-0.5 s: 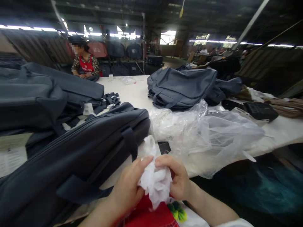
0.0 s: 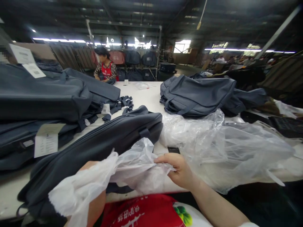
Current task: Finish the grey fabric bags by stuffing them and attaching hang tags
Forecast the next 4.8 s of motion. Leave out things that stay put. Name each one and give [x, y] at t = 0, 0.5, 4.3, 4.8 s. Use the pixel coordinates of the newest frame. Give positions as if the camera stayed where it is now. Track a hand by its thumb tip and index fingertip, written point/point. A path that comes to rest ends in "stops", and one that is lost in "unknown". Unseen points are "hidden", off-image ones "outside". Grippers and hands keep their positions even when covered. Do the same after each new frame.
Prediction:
thin white wrapping sheet: [116, 172] [104, 101] hidden hidden
right hand: [162, 166]/[157, 162] [137, 109]/[132, 95] [199, 125]/[197, 125] unknown

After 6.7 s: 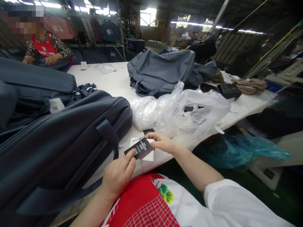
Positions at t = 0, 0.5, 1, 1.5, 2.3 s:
black and white hang tag set: [141, 149] [143, 149] [139, 160] [138, 158] [129, 171]
left hand: [131, 161]/[134, 161] [134, 165]/[135, 162] [143, 157]/[137, 147] [141, 156]/[140, 151] [133, 158]/[134, 149]
right hand: [151, 147]/[146, 144] [150, 149]/[143, 143] [144, 144]/[138, 130] [142, 147]/[147, 121] [136, 135]/[134, 123]

